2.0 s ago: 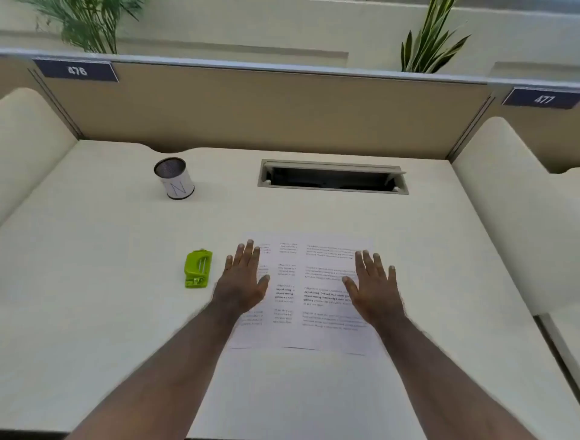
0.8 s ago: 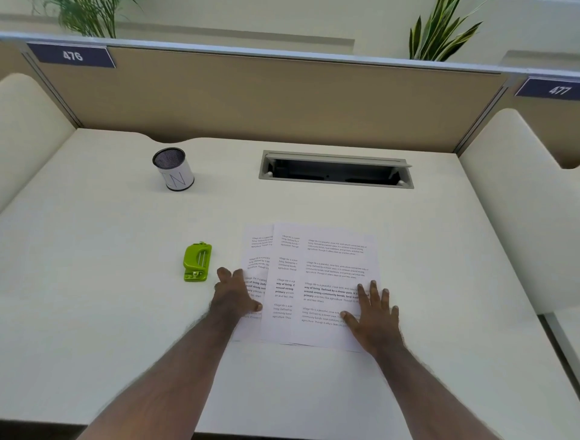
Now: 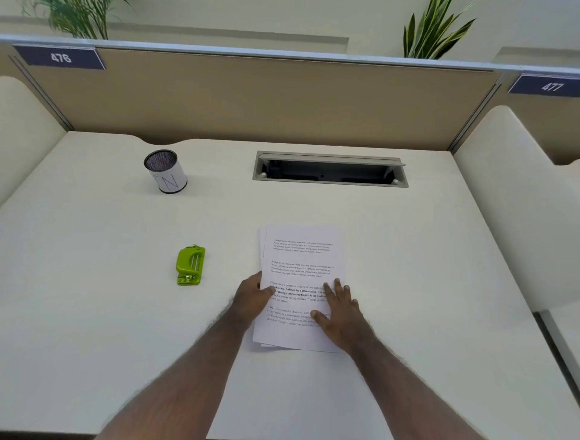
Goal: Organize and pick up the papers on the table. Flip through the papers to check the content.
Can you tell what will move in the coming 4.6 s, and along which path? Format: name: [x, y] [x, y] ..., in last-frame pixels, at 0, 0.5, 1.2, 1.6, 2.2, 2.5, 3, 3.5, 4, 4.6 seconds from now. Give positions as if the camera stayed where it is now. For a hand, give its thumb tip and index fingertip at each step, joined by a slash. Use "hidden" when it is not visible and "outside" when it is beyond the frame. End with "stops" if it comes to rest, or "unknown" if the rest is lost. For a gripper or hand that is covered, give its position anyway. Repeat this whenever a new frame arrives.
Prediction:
stack of printed papers: [300, 286] [308, 291] [313, 246] [313, 243] [309, 250] [304, 246] [306, 258] [301, 240] [312, 236] [307, 240]
left hand: [270, 290]/[273, 277] [269, 302]/[278, 285] [290, 240]/[290, 223] [290, 240]/[289, 228] [254, 239]/[259, 231] [250, 247]/[255, 238] [252, 267]/[256, 252] [269, 270]/[271, 261] [263, 249]/[270, 241] [275, 245]/[278, 236]
right hand: [314, 310]/[327, 282] [336, 291]/[330, 285] [337, 250]/[340, 237] [333, 251]/[336, 240] [347, 268]/[346, 259] [355, 261]/[350, 250] [351, 265]/[352, 256] [338, 261]/[330, 262] [345, 249]/[338, 240] [338, 254]/[333, 250]

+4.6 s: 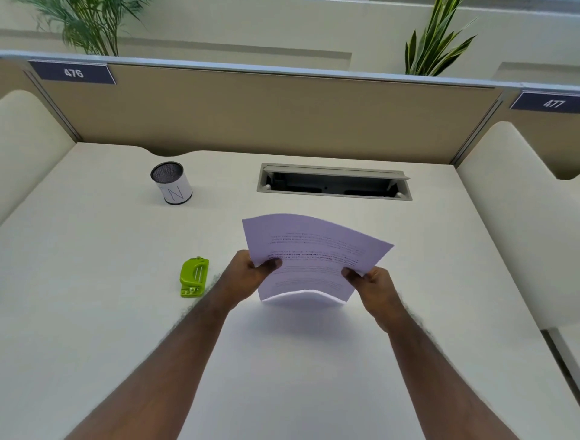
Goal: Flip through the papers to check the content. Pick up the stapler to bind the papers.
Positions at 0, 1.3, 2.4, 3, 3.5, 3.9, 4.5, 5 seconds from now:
stack of printed papers: [312, 255] [305, 272] [305, 273] [298, 287] [298, 287] [297, 286] [290, 289] [290, 289]
green hole punch (stapler): [194, 277] [194, 277] [194, 277] [193, 274] [221, 273] [236, 272] [244, 277] [245, 277]
left hand: [280, 259]/[283, 250] [246, 282]/[248, 273] [289, 317]/[290, 308] [193, 273]/[186, 275] [219, 274]/[220, 276] [235, 273]/[236, 275] [247, 277]/[240, 269] [248, 280]/[246, 280]
right hand: [343, 269]/[338, 265] [354, 280]/[353, 273] [337, 284]/[333, 273] [329, 300]/[324, 292] [328, 299]/[324, 293] [325, 298]/[321, 291] [321, 298]/[316, 292] [321, 299]/[317, 292]

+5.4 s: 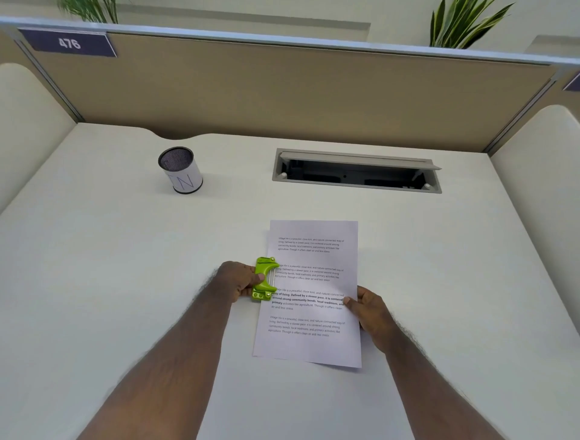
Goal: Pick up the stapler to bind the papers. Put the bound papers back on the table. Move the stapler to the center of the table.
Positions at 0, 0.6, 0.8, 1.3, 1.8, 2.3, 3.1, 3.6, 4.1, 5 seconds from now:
stack of printed papers: [311, 289] [325, 287] [335, 288] [343, 292] [356, 279] [401, 266] [409, 263] [417, 257] stops
green hole punch (stapler): [265, 279] [250, 272] [228, 266] [219, 273] stops
left hand: [264, 280]/[260, 278] [246, 270]/[243, 270] [223, 264]/[219, 263] [215, 268]/[210, 268] [309, 280]/[307, 274] [364, 271]/[368, 269] [373, 256]/[371, 250] [334, 284]/[329, 259] [246, 300]/[240, 274] [235, 293]/[236, 300]
right hand: [344, 301]/[339, 293] [358, 302]/[353, 293] [368, 304]/[363, 295] [375, 307]/[370, 299] [396, 301]/[386, 290] [457, 276]/[451, 272] [469, 272]/[472, 264] [410, 289]/[419, 267] [313, 307]/[314, 285] [277, 296]/[273, 299]

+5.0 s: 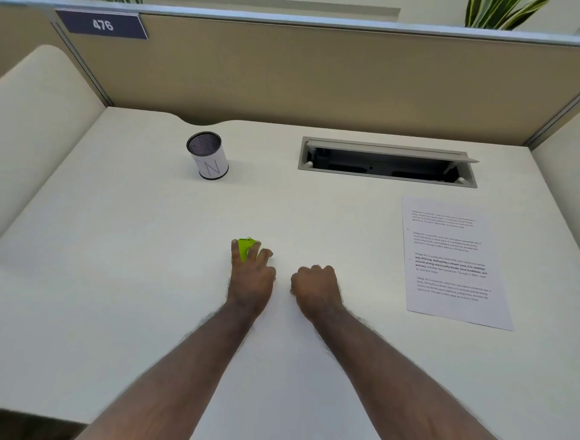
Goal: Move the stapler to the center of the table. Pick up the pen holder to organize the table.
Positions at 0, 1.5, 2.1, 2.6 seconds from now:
left hand: [260, 281]/[262, 287] [189, 143]/[193, 150] [186, 139]/[195, 135] [197, 135]/[197, 138]
right hand: [303, 286]/[299, 289] [215, 148]/[214, 156] [212, 141]/[207, 145] [214, 143]/[211, 146]

